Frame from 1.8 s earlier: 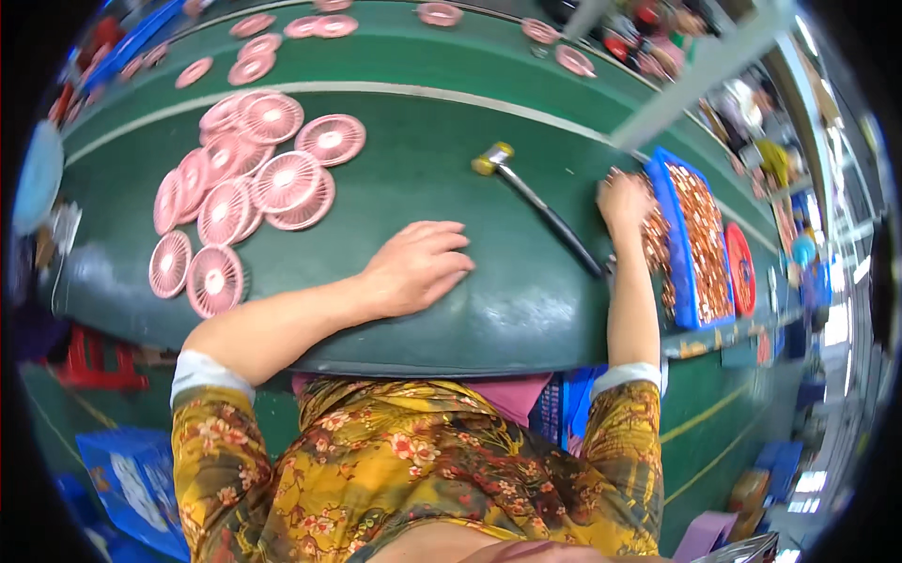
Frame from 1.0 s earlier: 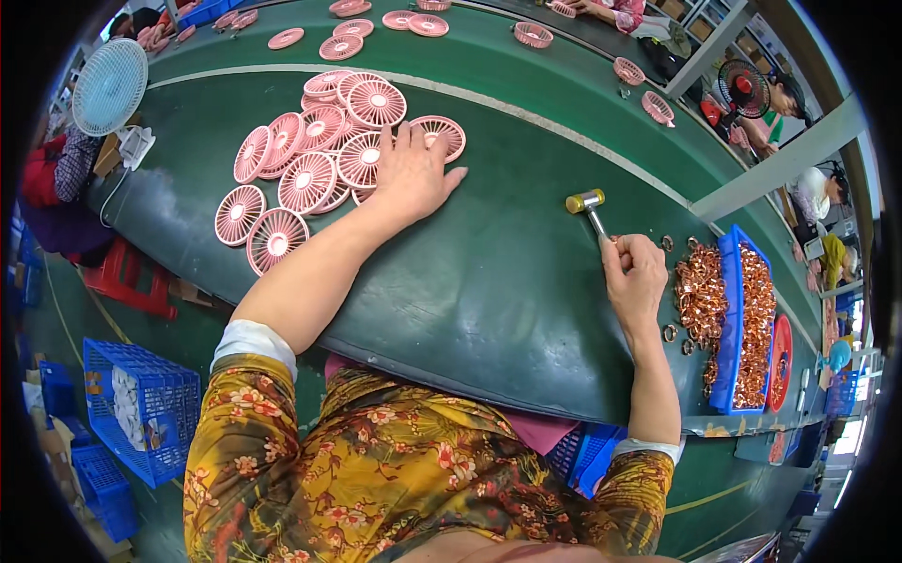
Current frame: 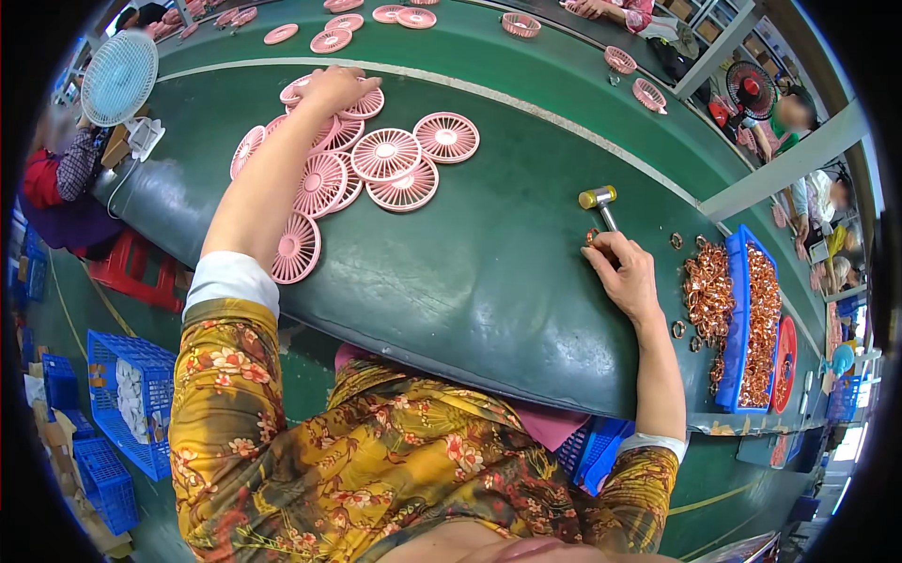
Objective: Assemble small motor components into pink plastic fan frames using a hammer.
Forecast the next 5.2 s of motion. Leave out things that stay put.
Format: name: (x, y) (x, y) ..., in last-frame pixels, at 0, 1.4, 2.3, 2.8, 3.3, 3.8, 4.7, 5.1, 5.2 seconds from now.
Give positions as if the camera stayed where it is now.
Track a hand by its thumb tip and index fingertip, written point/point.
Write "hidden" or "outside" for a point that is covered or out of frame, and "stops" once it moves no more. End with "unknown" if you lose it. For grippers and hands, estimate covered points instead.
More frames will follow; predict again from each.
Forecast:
pink fan frame: (386, 155) (383, 150) (514, 329) (518, 322) (518, 381) (538, 304) (523, 279) stops
pink fan frame: (404, 186) (404, 186) (404, 186) (404, 186) (404, 186) (404, 186) (440, 179) (530, 313) (526, 309)
pink fan frame: (359, 100) (309, 107) stops
copper-colored ring: (592, 238) (552, 298) (522, 340) (524, 322) (511, 367) hidden hidden hidden hidden
copper-colored ring: hidden hidden hidden hidden hidden hidden (622, 333) (541, 330) (538, 319)
left hand: (377, 83)/(358, 74) (399, 158)/(379, 109) (492, 312)/(495, 297) (500, 323)/(503, 290) (512, 373)/(524, 332) (519, 319)/(550, 295) (428, 187)/(420, 174) (513, 298)/(510, 281) (516, 308)/(511, 287)
right hand: (588, 252)/(596, 245) (550, 318)/(553, 305) (506, 353)/(523, 354) (512, 331)/(527, 330) (505, 383)/(514, 363) (674, 322)/(679, 333) (606, 346)/(618, 341) (529, 343)/(545, 345) (525, 333)/(539, 336)

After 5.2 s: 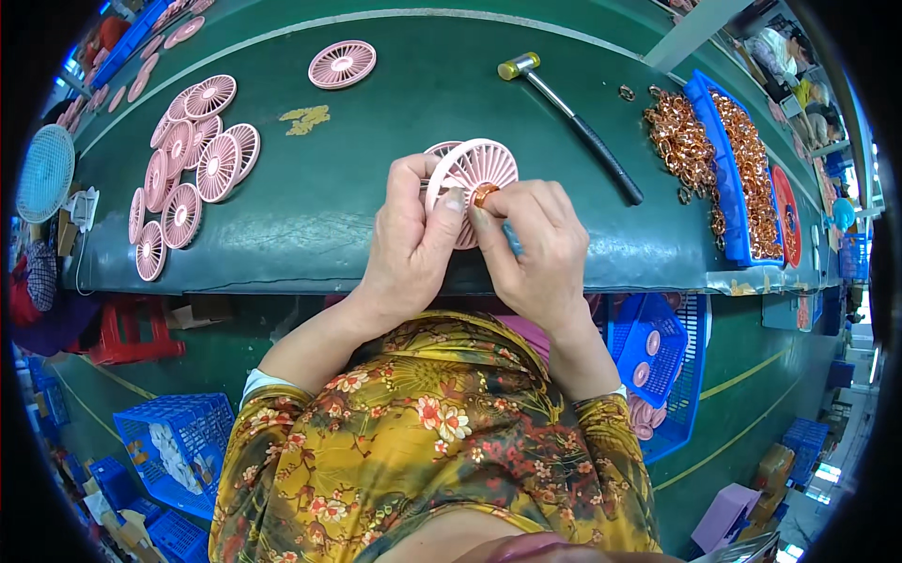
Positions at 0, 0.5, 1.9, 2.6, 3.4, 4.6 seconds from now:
pink fan frame: (472, 191) (478, 235) (384, 160) stops
pink fan frame: (341, 63) (341, 63) (315, 53) (526, 196) (535, 271) (580, 207)
copper-colored ring: hidden hidden (672, 194) (537, 204) (543, 280) hidden
left hand: (454, 190)/(445, 171) (473, 227)/(484, 183) (324, 56)/(315, 55) (517, 205)/(514, 166) (543, 272)/(547, 231) (222, 166)/(193, 145)
right hand: (477, 216)/(492, 213) (479, 256)/(484, 219) (666, 204)/(672, 200) (529, 226)/(542, 218) (567, 272)/(559, 242) (662, 178)/(672, 184)

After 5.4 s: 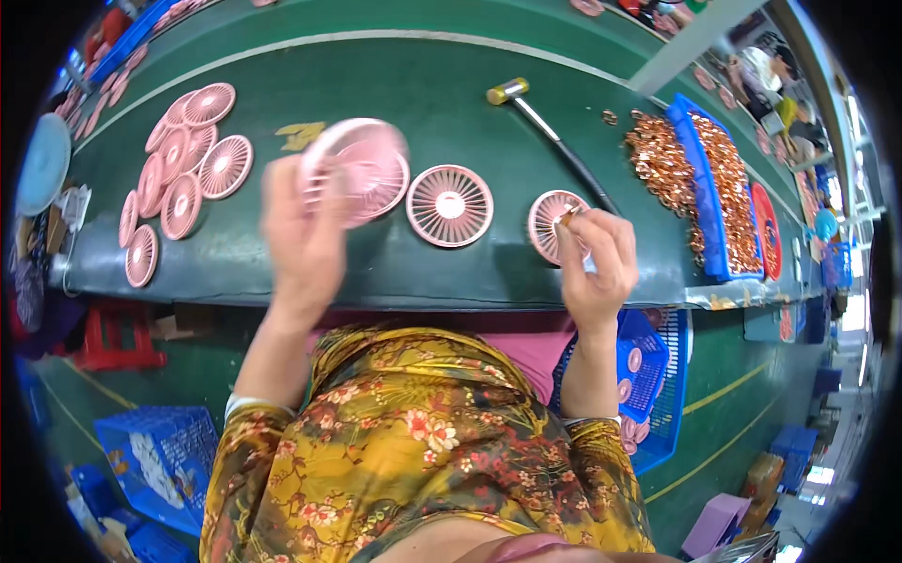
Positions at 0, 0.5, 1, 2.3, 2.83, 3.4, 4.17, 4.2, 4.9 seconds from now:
pink fan frame: (350, 169) (455, 215) (450, 253) (314, 181) stops
pink fan frame: (225, 166) (225, 166) (225, 166) (229, 159) (233, 176) (273, 159) (441, 211) (444, 212) (316, 168)
copper-colored ring: (569, 218) (466, 221) hidden hidden hidden hidden hidden hidden hidden
copper-colored ring: hidden hidden hidden hidden (642, 199) (596, 202) (448, 219) (448, 219) hidden
left hand: (336, 172)/(331, 163) (444, 214)/(437, 197) (456, 243)/(454, 207) (242, 166)/(223, 140) (217, 182)/(216, 151) (242, 169)/(254, 156) (426, 210)/(427, 180) (424, 208)/(426, 177) (321, 180)/(293, 137)
right hand: (559, 228)/(572, 223) (462, 242)/(470, 232) (458, 273)/(463, 237) (630, 174)/(637, 187) (640, 198)/(649, 203) (584, 221)/(594, 214) (445, 240)/(459, 224) (447, 237)/(463, 218) (624, 190)/(622, 173)

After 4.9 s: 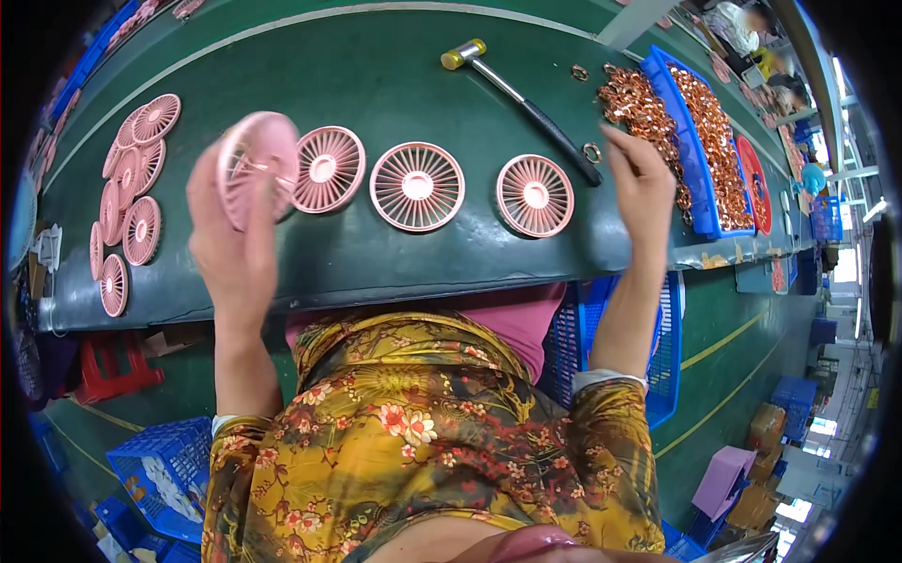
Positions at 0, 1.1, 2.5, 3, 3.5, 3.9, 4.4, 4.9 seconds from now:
yellow-faced hammer: (524, 106) (524, 106) (524, 106) (524, 106) (524, 106) (529, 98) (599, 114) (703, 246)
pink fan frame: (258, 170) (216, 182) stops
pink fan frame: (141, 229) (118, 212) (420, 210) (411, 211) (387, 259) (166, 181) (169, 194) (171, 206)
copper-colored ring: (592, 152) (617, 140) (437, 218) (419, 219) (387, 272) hidden hidden hidden
left hand: (268, 181)/(232, 141) (132, 211)/(120, 211) (392, 194)/(402, 170) (398, 221)/(395, 187) (396, 264)/(388, 202) (177, 197)/(158, 172) (219, 211)/(207, 164) (538, 234)/(568, 130)
right hand: (606, 152)/(602, 133) (618, 147)/(624, 142) (452, 236)/(453, 226) (431, 230)/(442, 199) (478, 236)/(463, 196) (559, 137)/(561, 115) (613, 171)/(609, 163) (676, 321)/(683, 273)

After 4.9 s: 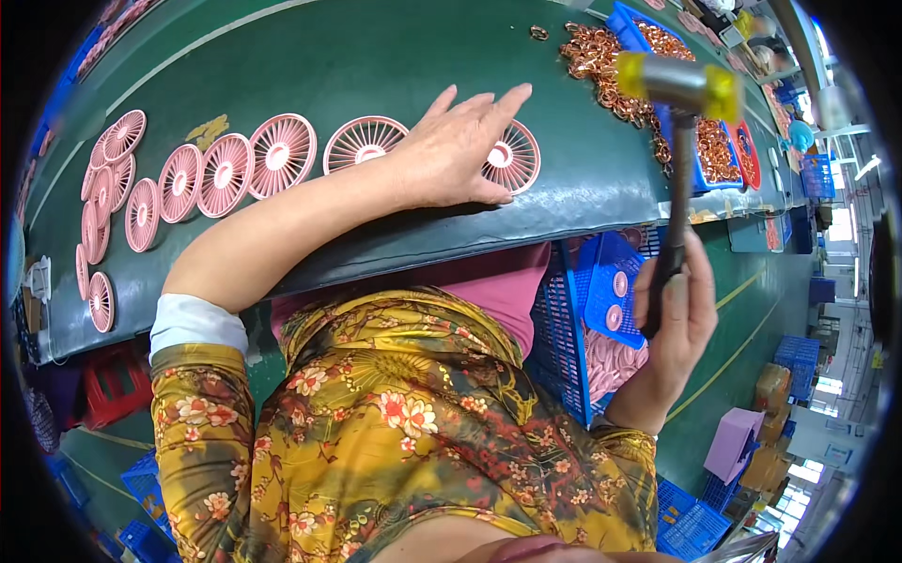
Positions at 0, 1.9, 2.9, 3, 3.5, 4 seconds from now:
yellow-faced hammer: (681, 190) (458, 142) (340, 183) (350, 179) (355, 123) (299, 248)
pink fan frame: (280, 156) (314, 161) (313, 26) stops
pink fan frame: (503, 156) (482, 149) stops
pink fan frame: (224, 175) (224, 175) (291, 181) (285, 183) (311, 73) (311, 73)
pink fan frame: (179, 183) (179, 183) (179, 183) (179, 183) (227, 189) (244, 190)
left hand: (504, 195)/(523, 85) (319, 200)/(321, 76) (304, 224)/(261, 99) (297, 227)/(255, 104) (247, 223)/(208, 122) (172, 224)/(122, 167)
right hand: (660, 272)/(662, 221) (519, 226)/(506, 184) (420, 217)/(399, 178) (425, 216)/(405, 177) (424, 182)/(409, 143) (370, 251)/(348, 212)

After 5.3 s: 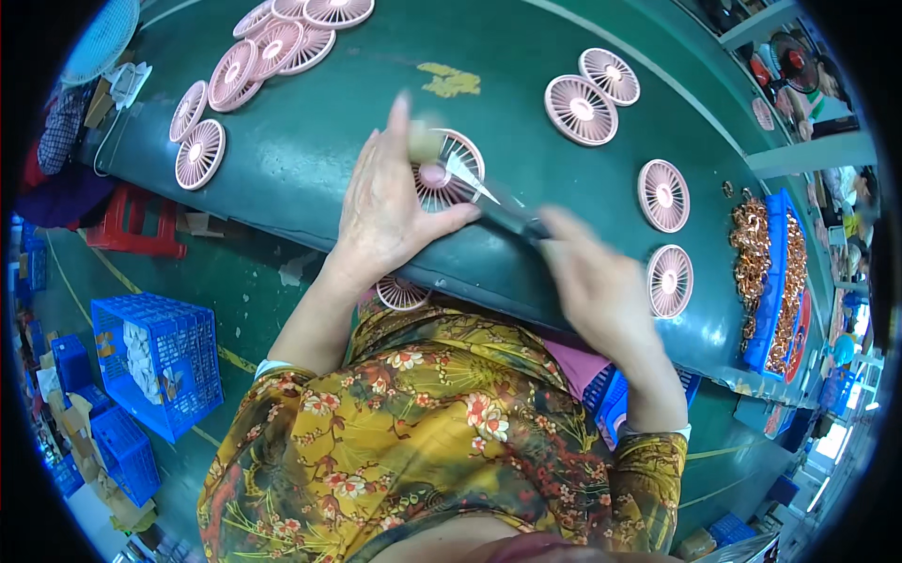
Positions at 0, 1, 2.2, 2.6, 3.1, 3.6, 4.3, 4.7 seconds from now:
yellow-faced hammer: (493, 204) (700, 193) stops
pink fan frame: (662, 196) (662, 196) (678, 64) (687, 21) stops
pink fan frame: (668, 280) (668, 280) hidden (680, 30) (658, 27) (640, 10) stops
pink fan frame: (581, 110) (581, 110) (579, 20) outside stops
pink fan frame: (402, 291) (400, 299) (595, 55) outside outside stops
pink fan frame: (338, 8) (338, 8) (338, 8) (338, 8) (338, 8) (422, 50) (489, 134) (489, 134)
pink fan frame: (200, 153) (200, 153) (200, 153) (200, 153) (200, 153) (200, 153) (190, 176) (256, 104)
pink fan frame: (187, 110) (187, 110) (187, 110) (187, 110) (187, 110) (187, 110) (163, 143) (242, 58)
pink fan frame: (233, 73) (233, 73) (233, 73) (233, 73) (233, 73) (233, 73) (203, 106) (287, 40)
pink fan frame: (273, 48) (273, 48) (273, 48) (273, 48) (273, 48) (291, 87) (340, 104) (340, 104)
pink fan frame: (311, 48) (311, 48) (311, 48) (311, 48) (311, 48) (359, 94) (402, 125) (402, 125)
pink fan frame: (286, 3) (286, 3) (286, 3) (286, 3) (286, 3) (379, 18) (466, 62) (466, 62)
pink fan frame: (255, 20) (255, 20) (255, 20) (255, 20) (255, 20) (326, 10) (437, 22) (437, 22)
left hand: (465, 215)/(399, 94) (406, 310)/(399, 293) (555, 91)/(582, 52) (569, 9)/outside outside (414, 42)/(381, 1) (184, 141)/(181, 121) (280, 48)/(257, 34)
right hand: (562, 254)/(559, 218) (685, 235)/(695, 245) (587, 81)/(605, 51) (625, 36)/(634, 29) (628, 48)/(644, 36) (625, 47)/(628, 46) (624, 141)/(622, 126) (718, 174)/(723, 178)

